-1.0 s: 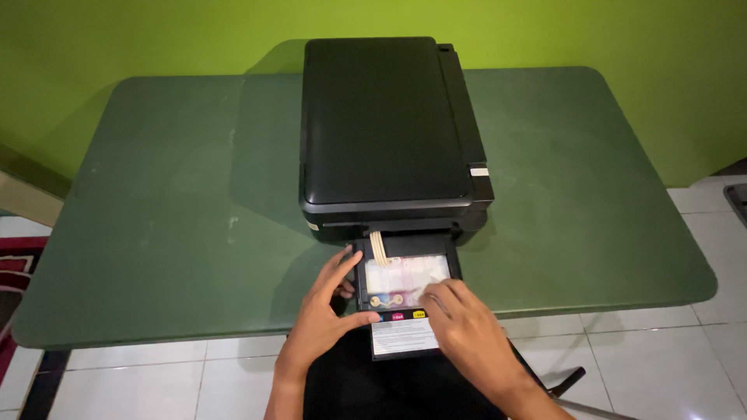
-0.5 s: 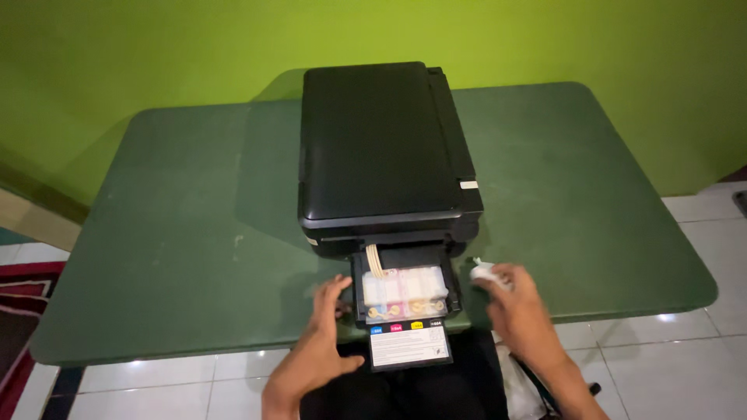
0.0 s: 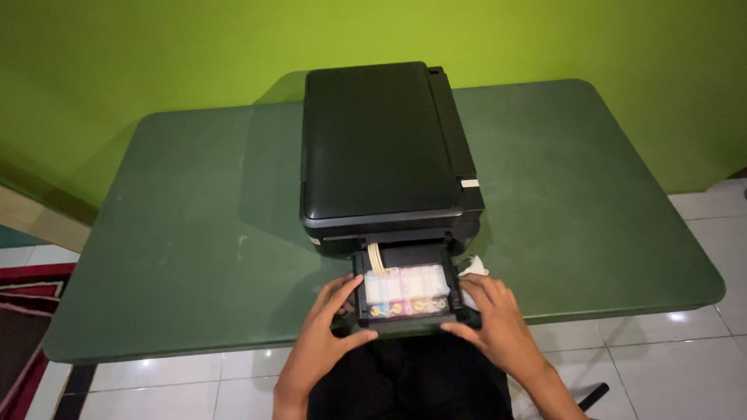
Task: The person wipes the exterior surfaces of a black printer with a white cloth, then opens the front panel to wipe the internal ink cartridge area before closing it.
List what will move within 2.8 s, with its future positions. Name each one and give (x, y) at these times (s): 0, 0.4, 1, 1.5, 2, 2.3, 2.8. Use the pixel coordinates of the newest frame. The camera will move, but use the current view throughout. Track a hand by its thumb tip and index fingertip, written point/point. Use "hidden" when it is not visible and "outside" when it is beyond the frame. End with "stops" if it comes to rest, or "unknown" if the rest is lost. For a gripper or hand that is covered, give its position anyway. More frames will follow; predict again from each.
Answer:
white cloth: (473, 278) (468, 279) (477, 309) (465, 297) (510, 265) (510, 223) (518, 245)
printer ink tank unit with black cover: (405, 292) (403, 287) (412, 284) (407, 270) stops
left hand: (375, 336)/(360, 275) (370, 326)/(347, 275) (369, 282)/(344, 278) (369, 252)/(341, 293) (330, 250)/(329, 273) (324, 213)/(319, 200) (358, 203)/(350, 172)
right hand: (445, 330)/(460, 281) (442, 323)/(456, 276) (454, 310)/(470, 284) (450, 286)/(467, 287) (496, 268)/(505, 246) (486, 234)/(496, 206) (405, 203)/(405, 166)

